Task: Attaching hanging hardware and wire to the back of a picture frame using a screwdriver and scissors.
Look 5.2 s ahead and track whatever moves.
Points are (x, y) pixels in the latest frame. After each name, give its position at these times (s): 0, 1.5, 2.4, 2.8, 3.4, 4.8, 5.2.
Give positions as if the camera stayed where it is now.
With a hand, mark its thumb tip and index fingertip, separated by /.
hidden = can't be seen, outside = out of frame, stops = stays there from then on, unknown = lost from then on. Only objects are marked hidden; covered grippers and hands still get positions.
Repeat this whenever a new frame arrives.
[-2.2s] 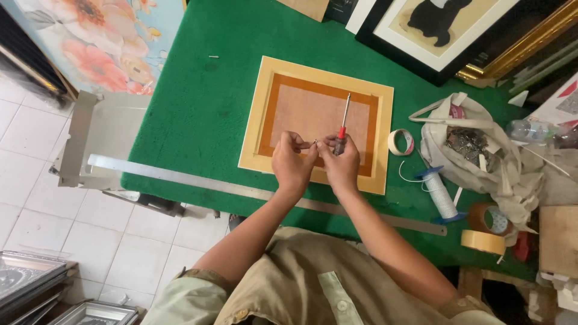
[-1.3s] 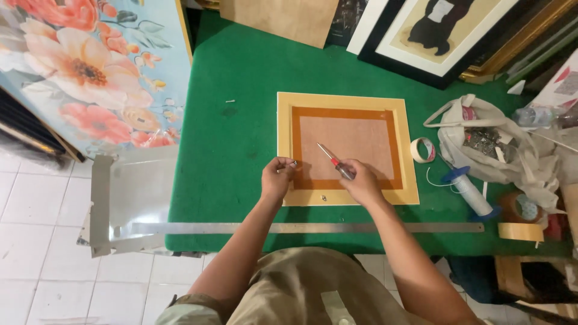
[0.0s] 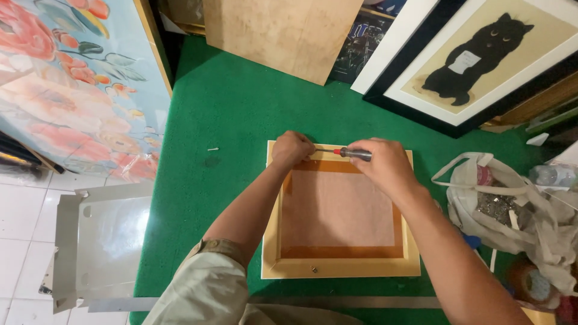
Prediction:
red and clear handled screwdriver: (344, 152) (332, 151) (333, 152) (334, 150) (334, 149) (333, 146) (328, 148)
left hand: (308, 150)/(314, 150) (311, 152)/(312, 151) (312, 154)/(311, 151) (313, 155)/(312, 150) (313, 156)/(313, 150) (314, 161)/(314, 154) (314, 166)/(315, 155)
right hand: (353, 162)/(349, 150) (348, 153)/(341, 150) (337, 139)/(349, 138) (344, 135)/(349, 144) (341, 142)/(352, 152) (345, 131)/(351, 142) (334, 135)/(333, 140)

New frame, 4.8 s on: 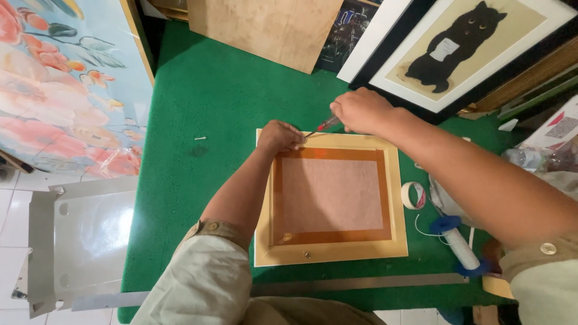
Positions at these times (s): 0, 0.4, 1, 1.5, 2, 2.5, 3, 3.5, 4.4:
right hand: (335, 111)/(340, 123) (325, 114)/(323, 120) (330, 118)/(329, 123) (324, 122)/(322, 123) (326, 126)/(315, 126) (332, 128)/(323, 129) (334, 125)/(327, 130) (341, 119)/(325, 123) (324, 121)/(321, 121)

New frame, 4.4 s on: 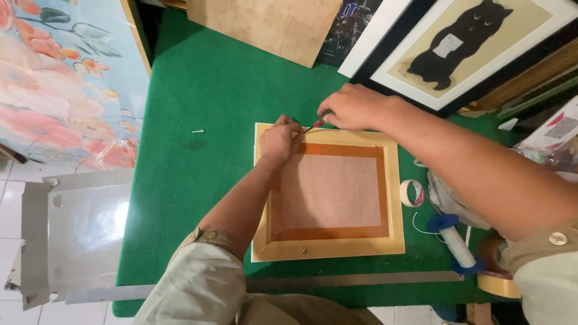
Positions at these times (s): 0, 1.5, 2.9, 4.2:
right hand: (326, 117)/(323, 117) (339, 122)/(323, 128) (326, 112)/(329, 119) (334, 119)/(328, 120)

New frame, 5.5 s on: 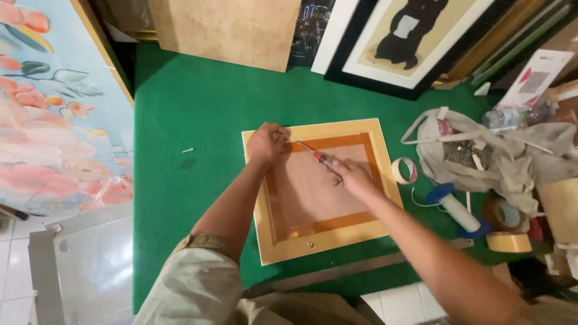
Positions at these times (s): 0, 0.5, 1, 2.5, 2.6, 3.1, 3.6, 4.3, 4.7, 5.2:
red and clear handled screwdriver: (320, 158) (339, 204) (369, 203) (424, 215) stops
blue spool of white cord: (458, 211) (458, 211) (458, 211) (472, 208) (471, 217) (435, 213) (430, 173) (424, 184) stops
length of white hanging cord: (415, 203) (415, 203) (415, 203) (471, 177) (492, 177) (446, 150) (357, 172) (304, 187) (325, 205) (375, 213)
left hand: (285, 138)/(285, 136) (303, 248)/(297, 218) (309, 246)/(297, 214) (485, 184)/(478, 187) (516, 177)/(519, 176) (389, 163)/(390, 144) (293, 162)/(291, 143) (340, 222)/(337, 207) (415, 240)/(410, 249) (489, 179)/(499, 184)
right hand: (332, 159)/(330, 170) (340, 220)/(340, 217) (369, 221)/(371, 216) (496, 185)/(493, 181) (508, 185)/(502, 188) (540, 174)/(540, 174) (455, 203)/(454, 198) (331, 256)/(334, 238) (393, 239)/(398, 213) (448, 215)/(447, 192)

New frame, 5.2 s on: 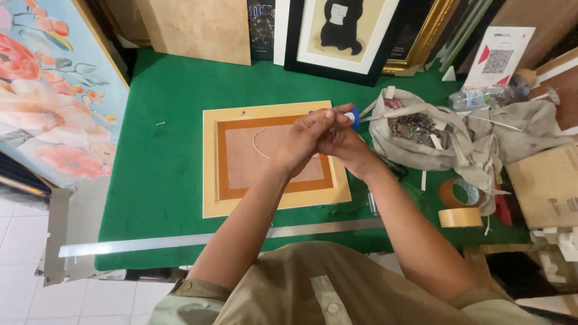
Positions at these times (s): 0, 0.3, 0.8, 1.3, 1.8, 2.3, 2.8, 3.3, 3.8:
blue spool of white cord: (341, 118) (337, 107) (342, 141) (338, 131) (327, 122) stops
length of white hanging cord: (264, 153) (309, 152) (271, 142) (283, 175) (258, 178) (259, 179) (257, 181) stops
black-handled scissors: (394, 167) (394, 167) (394, 167) (394, 167) (394, 167) (391, 165) (388, 175) (346, 166) (319, 168)
left hand: (334, 109)/(350, 118) (290, 111)/(301, 102) (187, 139)/(191, 137) (298, 142)/(297, 125) (329, 150)/(329, 147) (310, 154)/(310, 150) (304, 155)/(302, 154) (294, 158)/(295, 159) (291, 159)/(292, 158)
right hand: (309, 147)/(309, 127) (329, 125)/(323, 129) (354, 138)/(354, 135) (317, 152)/(318, 151) (337, 146)/(338, 145) (395, 172)/(401, 166) (383, 183)/(396, 184) (343, 165)/(344, 168) (318, 168)/(315, 179)

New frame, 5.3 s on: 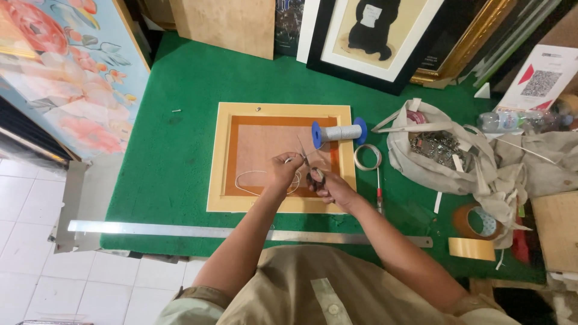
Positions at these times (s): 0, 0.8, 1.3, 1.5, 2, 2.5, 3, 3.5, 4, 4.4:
left hand: (304, 158)/(304, 157) (307, 164)/(307, 163) (308, 163)/(308, 162) (308, 163)/(309, 162) (308, 164)/(310, 162) (311, 160)/(310, 159) (312, 158)/(313, 157) stops

